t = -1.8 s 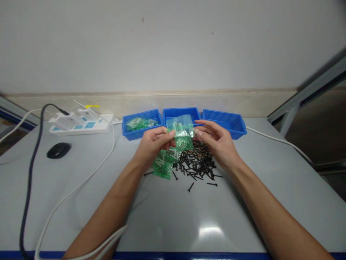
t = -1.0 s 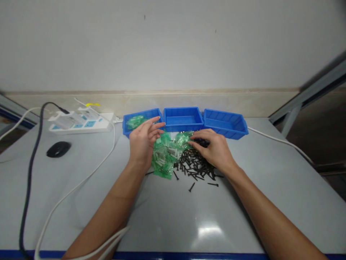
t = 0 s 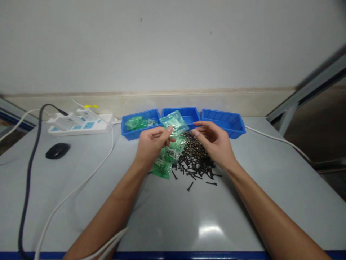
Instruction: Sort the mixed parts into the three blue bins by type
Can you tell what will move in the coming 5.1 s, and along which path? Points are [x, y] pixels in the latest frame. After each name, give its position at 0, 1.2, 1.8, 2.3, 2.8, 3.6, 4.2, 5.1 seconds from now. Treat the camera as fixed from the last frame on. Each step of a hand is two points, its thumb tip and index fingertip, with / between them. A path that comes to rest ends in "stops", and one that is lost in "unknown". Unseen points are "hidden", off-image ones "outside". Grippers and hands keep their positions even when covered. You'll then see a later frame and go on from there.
green plastic parts bag: [174, 123] [133, 122] [133, 122] [133, 122] [133, 122] hidden hidden hidden
green plastic parts bag: [179, 143] [178, 141] [176, 142] [180, 133] [165, 121] [146, 120] stops
green plastic parts bag: hidden hidden hidden hidden hidden [159, 139] [157, 140] [176, 139]
left hand: [175, 127]/[169, 143] [168, 133]/[175, 132] [170, 140]/[174, 142] [173, 136]/[176, 134] [165, 123]/[165, 121] [152, 130]/[151, 123] [153, 133]/[155, 131] [172, 139]/[173, 129]
right hand: [193, 132]/[192, 125] [188, 142]/[184, 138] [185, 142]/[182, 141] [188, 134]/[189, 132] [194, 129]/[194, 120] [189, 132]/[188, 126] [188, 133]/[187, 128] [178, 143]/[180, 136]

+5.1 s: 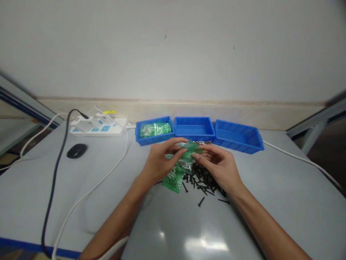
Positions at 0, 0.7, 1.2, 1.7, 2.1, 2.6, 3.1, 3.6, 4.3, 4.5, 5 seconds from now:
green plastic parts bag: [190, 150] [147, 129] [148, 130] [148, 130] [148, 130] [148, 130] hidden hidden hidden hidden hidden
green plastic parts bag: hidden [173, 150] [176, 149] [177, 149] [177, 149] [186, 146] [156, 129] [161, 128] [161, 128] hidden hidden
green plastic parts bag: hidden hidden hidden hidden hidden hidden [164, 164] [169, 148] [174, 148] [162, 127] [156, 129]
green plastic parts bag: hidden hidden hidden hidden hidden hidden hidden hidden [164, 161] [159, 157] [161, 151]
left hand: [186, 151]/[188, 141] [147, 139]/[156, 134] [173, 154]/[177, 148] [175, 152]/[177, 142] [172, 148]/[177, 141] [179, 148]/[180, 146] [166, 166]/[164, 158] [170, 150]/[166, 146] [170, 154]/[169, 145] [159, 165]/[166, 152] [162, 156]/[168, 146]
right hand: [192, 156]/[194, 148] [198, 148]/[197, 143] [200, 147]/[198, 144] [202, 147]/[200, 143] [198, 149]/[197, 145] [187, 150]/[190, 144] [165, 129]/[158, 129] [177, 141]/[175, 132] [181, 150]/[181, 144] [175, 130]/[170, 127] [167, 137]/[160, 130]

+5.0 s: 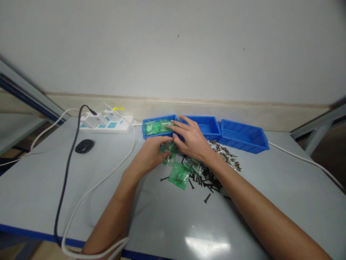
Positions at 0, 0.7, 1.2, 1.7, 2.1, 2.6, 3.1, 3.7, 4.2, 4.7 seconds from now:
green plastic parts bag: [169, 148] [194, 145] [187, 128] [167, 126] [170, 124] [170, 124] hidden hidden hidden hidden
green plastic parts bag: [169, 160] [169, 157] [169, 155] [168, 150] [187, 145] [197, 147] [168, 125] stops
green plastic parts bag: [180, 176] [180, 176] [180, 176] [180, 176] [180, 176] [180, 176] [180, 175] [183, 146] [194, 148] [170, 121]
left hand: [169, 153]/[175, 143] [193, 152]/[188, 150] [168, 157]/[168, 147] [169, 154]/[166, 148] [187, 148]/[181, 141] [195, 153]/[187, 148] [180, 177]/[176, 161] [183, 146]/[179, 146] [194, 148]/[188, 146] [175, 151]/[172, 154]
right hand: [175, 135]/[168, 127] [200, 152]/[198, 140] [193, 133]/[189, 128] [167, 131]/[169, 132] [190, 149]/[189, 137] [199, 155]/[199, 145] [174, 125]/[168, 121] [190, 151]/[189, 139] [196, 157]/[196, 150] [178, 122]/[173, 120]

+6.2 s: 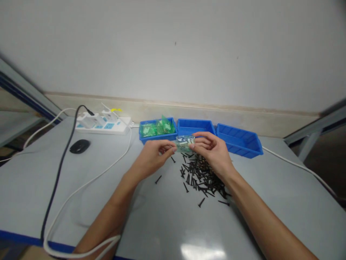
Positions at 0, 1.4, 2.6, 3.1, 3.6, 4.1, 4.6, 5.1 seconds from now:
green plastic parts bag: [185, 143] [159, 129] [167, 128] stops
black screw: [170, 151] [170, 151] [195, 149] [197, 147] hidden hidden hidden hidden
black screw: [173, 159] [173, 159] hidden hidden [183, 150] [189, 149] hidden hidden
left hand: [177, 149]/[177, 149] [157, 155]/[162, 154] [198, 148]/[193, 147] [193, 148]/[194, 148] [179, 151]/[185, 151] [193, 152]/[184, 142] [185, 157]/[191, 156] [182, 155]/[184, 158]
right hand: [188, 146]/[193, 137] [169, 130]/[157, 126] [198, 157]/[195, 147] [201, 151]/[201, 147] [204, 136]/[203, 129] [194, 152]/[191, 146] [199, 144]/[199, 128] [204, 144]/[205, 131]

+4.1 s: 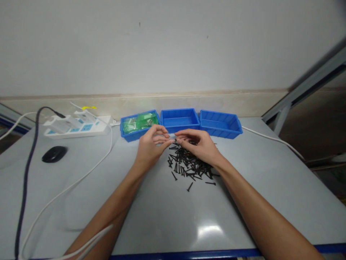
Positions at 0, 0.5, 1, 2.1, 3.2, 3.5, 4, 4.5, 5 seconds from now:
black screw: hidden [173, 144] [172, 145] [176, 138] [174, 142] [176, 142] hidden hidden hidden
black screw: hidden hidden hidden hidden hidden hidden [175, 149] [177, 134] [179, 132]
left hand: [176, 141]/[166, 133] [170, 148]/[176, 146] [168, 147]/[170, 149] [175, 142]/[173, 140] [177, 142]/[174, 141] [176, 144]/[176, 143] [174, 151]/[178, 152] [173, 144]/[176, 138] [176, 160]/[176, 153]
right hand: [177, 141]/[174, 136] [179, 132]/[179, 116] [185, 131]/[185, 118] [180, 137]/[180, 140] [176, 144]/[175, 140] [179, 141]/[177, 141] [185, 134]/[185, 116] [182, 137]/[179, 132] [182, 138]/[179, 127]

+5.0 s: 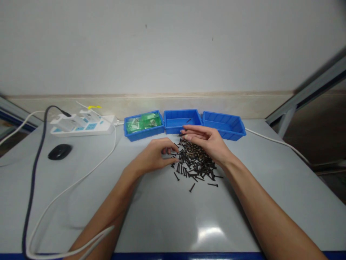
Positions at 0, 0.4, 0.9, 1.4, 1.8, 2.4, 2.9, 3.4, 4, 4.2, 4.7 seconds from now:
black screw: [183, 132] [182, 127] [181, 121] stops
black screw: hidden [176, 151] [178, 140] [179, 145] [183, 148] hidden hidden hidden hidden hidden hidden
black screw: hidden hidden hidden hidden hidden [175, 148] [175, 142] [178, 139] hidden hidden hidden
black screw: hidden hidden hidden hidden hidden hidden hidden hidden [176, 150] [176, 151] [175, 142]
left hand: [179, 160]/[179, 154] [174, 154]/[178, 152] [176, 144]/[177, 140] [179, 149]/[172, 136] [178, 153]/[174, 142] [173, 151]/[176, 152] [176, 143]/[176, 141] [178, 141]/[172, 137] [175, 154]/[176, 148] [172, 152]/[175, 153] [175, 143]/[173, 141]
right hand: [185, 139]/[183, 128] [188, 135]/[187, 120] [187, 136]/[185, 129] [181, 150]/[178, 148] [182, 151]/[182, 149] [189, 131]/[189, 122] [189, 131]/[187, 127] [180, 145]/[178, 139] [186, 135]/[186, 120] [186, 134]/[186, 121] [184, 138]/[182, 135]

